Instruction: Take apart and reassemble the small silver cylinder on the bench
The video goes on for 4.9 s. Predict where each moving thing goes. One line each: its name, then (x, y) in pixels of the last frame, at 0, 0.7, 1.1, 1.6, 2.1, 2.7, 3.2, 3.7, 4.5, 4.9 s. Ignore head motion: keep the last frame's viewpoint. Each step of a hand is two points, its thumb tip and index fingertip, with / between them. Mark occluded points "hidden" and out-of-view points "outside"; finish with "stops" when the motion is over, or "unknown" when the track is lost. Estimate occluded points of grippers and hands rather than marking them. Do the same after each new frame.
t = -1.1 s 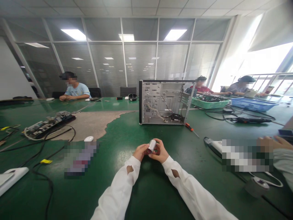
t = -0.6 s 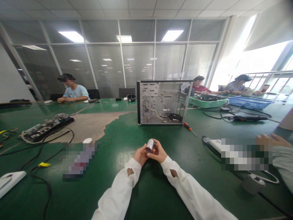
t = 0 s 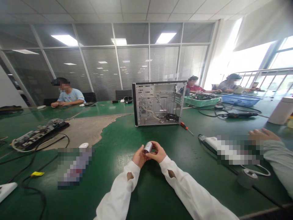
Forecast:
left hand: (144, 145)/(152, 147) (151, 153)/(150, 141) (151, 152)/(150, 145) (147, 149)/(142, 141) (146, 148)/(142, 143) (146, 150)/(143, 147) (147, 149)/(145, 151) (148, 150)/(144, 147) (148, 149)/(142, 144) (146, 147)/(142, 145)
right hand: (146, 155)/(150, 143) (151, 145)/(151, 146) (152, 145)/(149, 152) (151, 148)/(147, 153) (153, 147)/(151, 146) (152, 149)/(152, 141) (151, 150)/(152, 142) (151, 149)/(152, 143) (151, 147)/(152, 143) (151, 146)/(152, 143)

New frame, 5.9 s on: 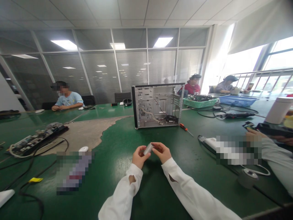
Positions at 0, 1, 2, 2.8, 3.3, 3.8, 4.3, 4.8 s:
left hand: (151, 154)/(146, 148) (152, 157)/(149, 147) (147, 151)/(150, 148) (150, 151)/(146, 150) (146, 150)/(150, 151) (146, 149)/(148, 150) (153, 157)/(150, 149) (149, 155)/(149, 149)
right hand: (153, 149)/(152, 144) (153, 152)/(150, 147) (149, 161)/(151, 146) (149, 163)/(150, 147) (149, 160)/(149, 149) (150, 157)/(150, 150) (153, 150)/(150, 148) (155, 148)/(154, 145)

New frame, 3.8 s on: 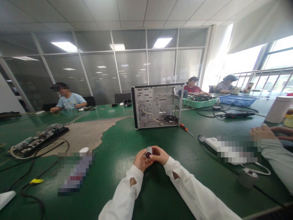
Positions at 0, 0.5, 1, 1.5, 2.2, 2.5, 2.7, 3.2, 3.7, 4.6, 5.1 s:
small silver cylinder: (149, 152) (149, 152) (148, 152) (150, 153) (148, 153) (147, 153) (147, 153) (147, 153) (161, 157) (227, 163) (227, 163)
left hand: (146, 149)/(148, 150) (153, 157)/(150, 149) (149, 155)/(149, 149) (152, 160)/(151, 152) (150, 159)/(150, 151) (141, 159)/(144, 149) (142, 159)/(144, 149) (141, 159)/(145, 150) (144, 161)/(147, 150) (144, 158)/(146, 149) (144, 156)/(146, 148)
right hand: (150, 158)/(150, 150) (153, 150)/(150, 148) (155, 149)/(154, 146) (153, 152)/(151, 149) (157, 149)/(156, 149) (165, 155)/(159, 151) (169, 150)/(163, 149) (166, 149)/(162, 144) (163, 162)/(158, 153) (163, 165)/(156, 154) (158, 159)/(154, 159)

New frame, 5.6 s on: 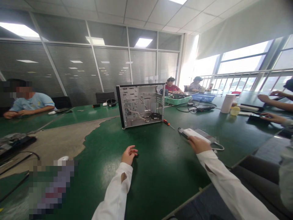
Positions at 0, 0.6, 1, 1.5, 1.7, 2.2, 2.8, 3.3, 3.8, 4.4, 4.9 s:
small silver cylinder: hidden hidden hidden (207, 154) (177, 155) (137, 148) (137, 148) (137, 150) stops
left hand: (134, 155)/(134, 147) (134, 154)/(134, 148) (134, 154)/(135, 147) (134, 155)/(135, 147) (134, 155)/(134, 148) (134, 156)/(133, 148) (139, 153)/(136, 149) (138, 151)/(136, 148) (135, 147)/(136, 146) stops
right hand: (189, 141)/(188, 140) (200, 140)/(201, 141) (200, 142)/(201, 143) (203, 153)/(205, 146) (175, 158)/(173, 147) (137, 154)/(136, 141) (142, 157)/(136, 144) (140, 159)/(138, 143) (138, 156)/(138, 144) (138, 157)/(137, 148) (138, 157)/(137, 148)

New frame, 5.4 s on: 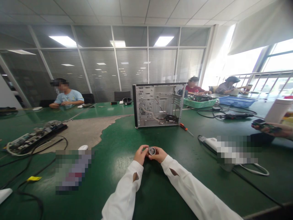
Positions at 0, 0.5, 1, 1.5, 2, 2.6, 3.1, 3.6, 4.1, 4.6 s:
small silver cylinder: (152, 151) (153, 150) (155, 151) (149, 146) (147, 146) (149, 148) (150, 148) (146, 151) (149, 153) (148, 153)
left hand: (147, 149)/(149, 147) (152, 157)/(155, 146) (152, 158)/(154, 148) (151, 150)/(147, 142) (147, 147)/(142, 143) (149, 151)/(144, 146) (148, 155)/(146, 149) (146, 155)/(145, 150) (151, 162)/(149, 152) (152, 158)/(148, 151)
right hand: (149, 158)/(148, 151) (150, 156)/(150, 152) (150, 156)/(151, 153) (152, 148)/(151, 153) (152, 153)/(151, 152) (155, 149)/(156, 146) (155, 148)/(155, 146) (151, 153)/(150, 147) (153, 151)/(153, 143) (153, 149)/(153, 146)

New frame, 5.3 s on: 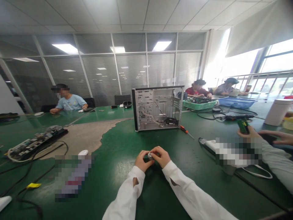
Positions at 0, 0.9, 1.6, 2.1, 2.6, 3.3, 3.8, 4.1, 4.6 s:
small silver cylinder: (150, 156) (147, 155) (147, 155) (156, 160) (227, 180) (251, 184) stops
left hand: (153, 162)/(152, 154) (142, 161)/(145, 150) (141, 161)/(145, 151) (144, 161)/(146, 149) (144, 159)/(146, 151) (143, 160)/(145, 152) stops
right hand: (152, 154)/(151, 154) (165, 154)/(160, 151) (164, 153)/(160, 145) (155, 164)/(152, 155) (221, 180)/(222, 170) (172, 170)/(166, 157) (165, 164)/(160, 165) (215, 177)/(208, 172) (252, 172)/(246, 166)

